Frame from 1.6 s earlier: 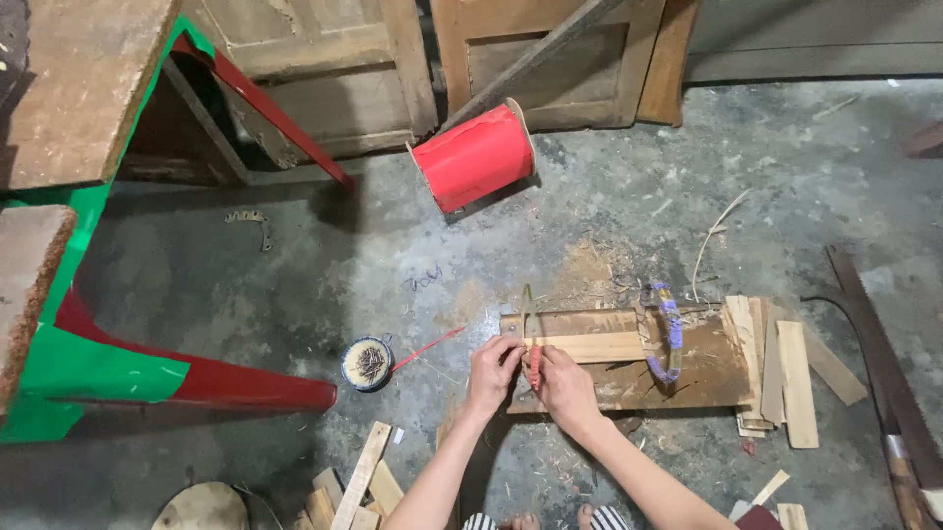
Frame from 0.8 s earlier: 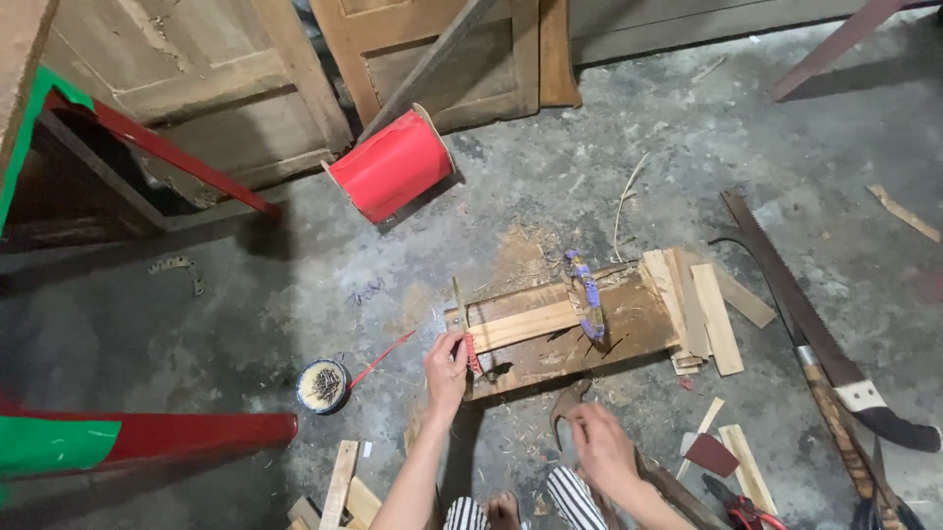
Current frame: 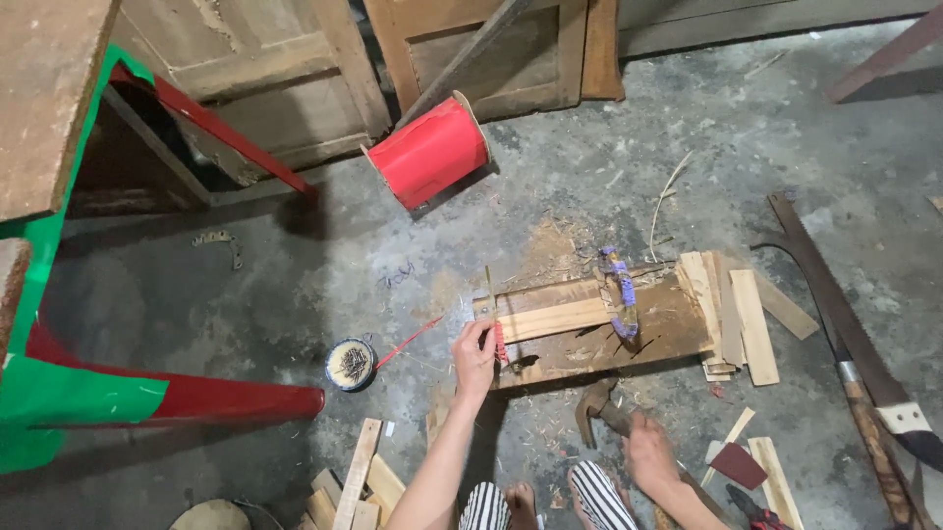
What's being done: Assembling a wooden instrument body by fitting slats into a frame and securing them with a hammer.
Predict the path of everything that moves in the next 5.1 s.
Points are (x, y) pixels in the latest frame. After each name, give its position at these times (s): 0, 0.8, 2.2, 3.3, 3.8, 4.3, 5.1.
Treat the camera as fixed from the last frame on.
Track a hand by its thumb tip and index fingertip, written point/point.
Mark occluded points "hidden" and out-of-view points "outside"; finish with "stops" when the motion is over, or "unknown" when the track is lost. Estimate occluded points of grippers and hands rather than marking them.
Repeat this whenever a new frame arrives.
claw hammer with wooden handle: (610, 415) (531, 340) (521, 339) stops
right hand: (628, 443)/(635, 420) (529, 360)/(538, 336) (520, 358)/(527, 330) stops

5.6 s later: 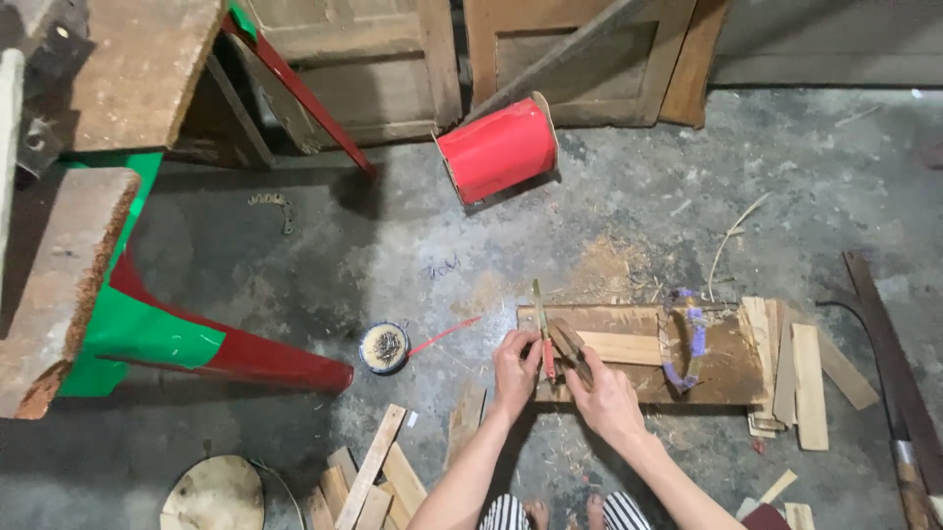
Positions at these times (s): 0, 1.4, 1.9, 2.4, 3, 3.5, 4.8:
claw hammer with wooden handle: (575, 358) (666, 429) (676, 409) (615, 377) (577, 351) stops
right hand: (572, 377)/(583, 352) (656, 447)/(660, 442) (669, 424)/(676, 416) (612, 400)/(614, 359) (576, 372)/(584, 343) stops

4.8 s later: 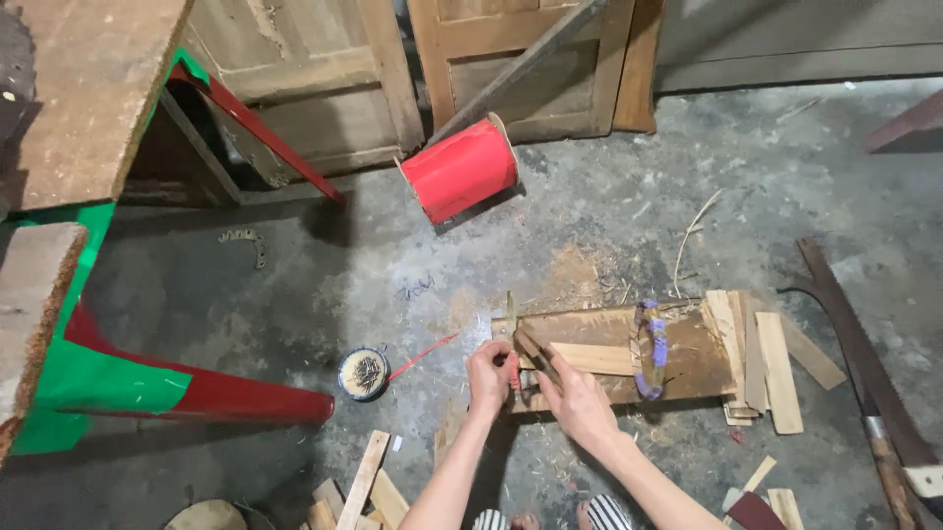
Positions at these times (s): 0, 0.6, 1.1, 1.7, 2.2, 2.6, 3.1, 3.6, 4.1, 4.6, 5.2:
claw hammer with wooden handle: (538, 358) (575, 381) (642, 419) (608, 399) (542, 354) stops
left hand: (513, 358)/(512, 353) (511, 355)/(510, 346) (515, 351)/(511, 334) (515, 353)/(509, 350) (510, 360)/(512, 353) (508, 357)/(511, 353) (511, 357)/(508, 349) (509, 358)/(513, 355) (512, 357)/(510, 352) stops
right hand: (544, 380)/(545, 349) (570, 403)/(574, 369) (639, 443)/(649, 417) (604, 423)/(605, 397) (543, 375)/(546, 348) (542, 379)/(544, 348) (549, 378)/(550, 358) (545, 378)/(549, 350) stops

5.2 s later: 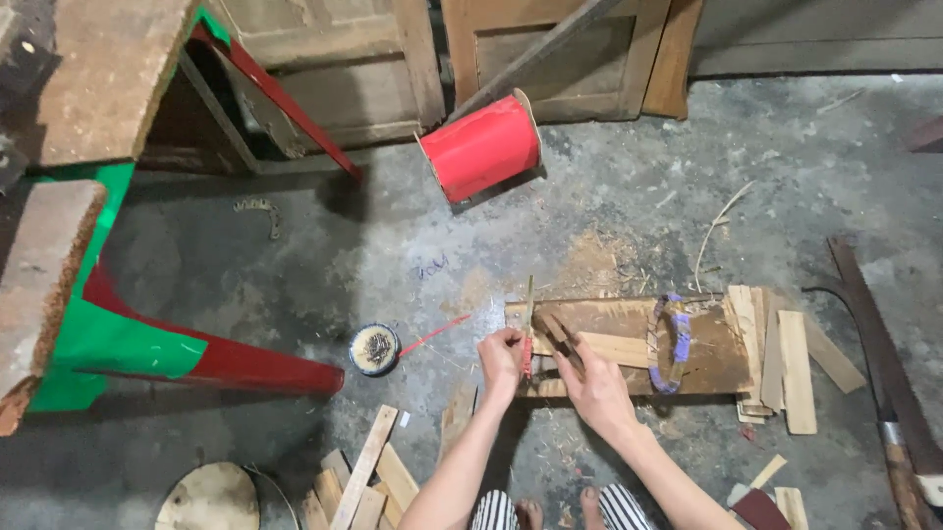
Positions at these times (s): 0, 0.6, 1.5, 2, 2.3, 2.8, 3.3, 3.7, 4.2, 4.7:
claw hammer with wooden handle: (560, 343) (576, 355) (574, 354) (565, 348) (558, 335) (554, 338) (557, 336) (554, 339) stops
left hand: (521, 342)/(520, 337) (513, 372)/(522, 344) (531, 353)/(533, 348) (532, 359)/(533, 345) (533, 367)/(532, 345) (533, 362)/(532, 346) (533, 366)/(533, 346) (537, 364)/(532, 340) (533, 354)/(534, 359) (532, 352)/(534, 361)
right hand: (561, 363)/(564, 339) (578, 376)/(587, 344) (579, 378)/(588, 346) (569, 374)/(575, 350) (560, 356)/(567, 334) (557, 359)/(558, 337) (559, 358)/(564, 334) (560, 362)/(566, 333) (559, 363)/(558, 338) (559, 366)/(555, 337)

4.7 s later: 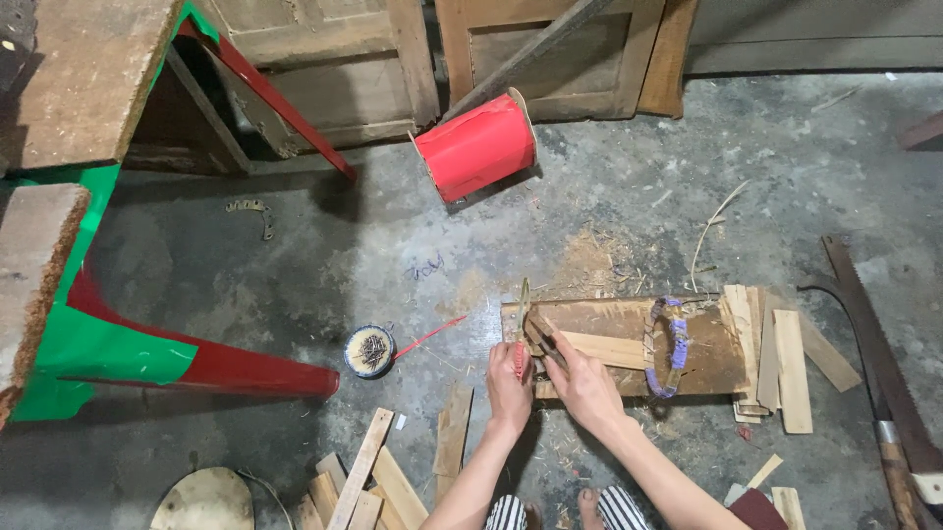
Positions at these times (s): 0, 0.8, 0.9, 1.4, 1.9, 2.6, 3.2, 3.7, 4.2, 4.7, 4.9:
claw hammer with wooden handle: (547, 343) (554, 340) (556, 342) (548, 344) (551, 342) (549, 344) (627, 463) (719, 372) (716, 336) (704, 312) (698, 335)
left hand: (527, 353)/(529, 361) (528, 366)/(525, 350) (524, 365)/(526, 351) (527, 364)/(526, 351) (526, 367)/(524, 345) (527, 373)/(526, 353) (531, 355)/(528, 349) (532, 356)/(526, 350) (536, 360)/(530, 357) stops
right hand: (554, 366)/(550, 337) (553, 367)/(556, 331) (555, 364)/(555, 327) (550, 363)/(552, 343) (554, 366)/(559, 347) (551, 372)/(557, 350) (632, 499)/(635, 444) (725, 420)/(757, 379) (720, 376)/(744, 337) (722, 351)/(727, 311) (721, 373)/(717, 334)

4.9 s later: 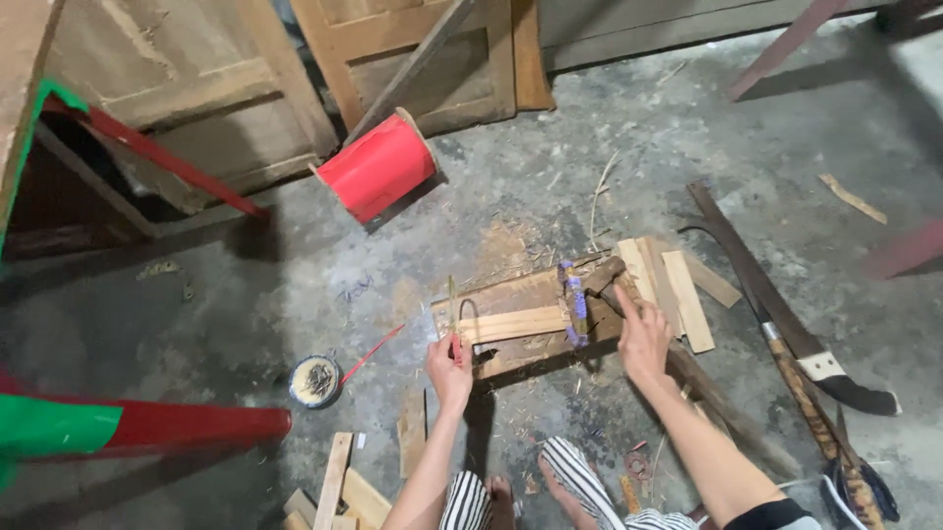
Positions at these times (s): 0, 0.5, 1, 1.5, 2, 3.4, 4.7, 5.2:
wooden slat frame with two hoops: (513, 324) (514, 324) (516, 332) (503, 310) (507, 270) (533, 336) (512, 297) (516, 307)
claw hammer with wooden handle: (613, 293) (667, 353) stops
left hand: (469, 346)/(456, 335) (472, 354)/(453, 331) (466, 354)/(453, 333) (450, 339)/(428, 321) (413, 325)/(384, 278) (455, 344)/(471, 320) (402, 325)/(398, 284) (412, 340)/(404, 298)
right hand: (626, 318)/(614, 285) (601, 330)/(598, 306) (561, 341)/(572, 319) (558, 309)/(576, 284) (598, 254)/(598, 215) (563, 324)/(550, 322) (602, 287)/(585, 239) (608, 290)/(590, 264)

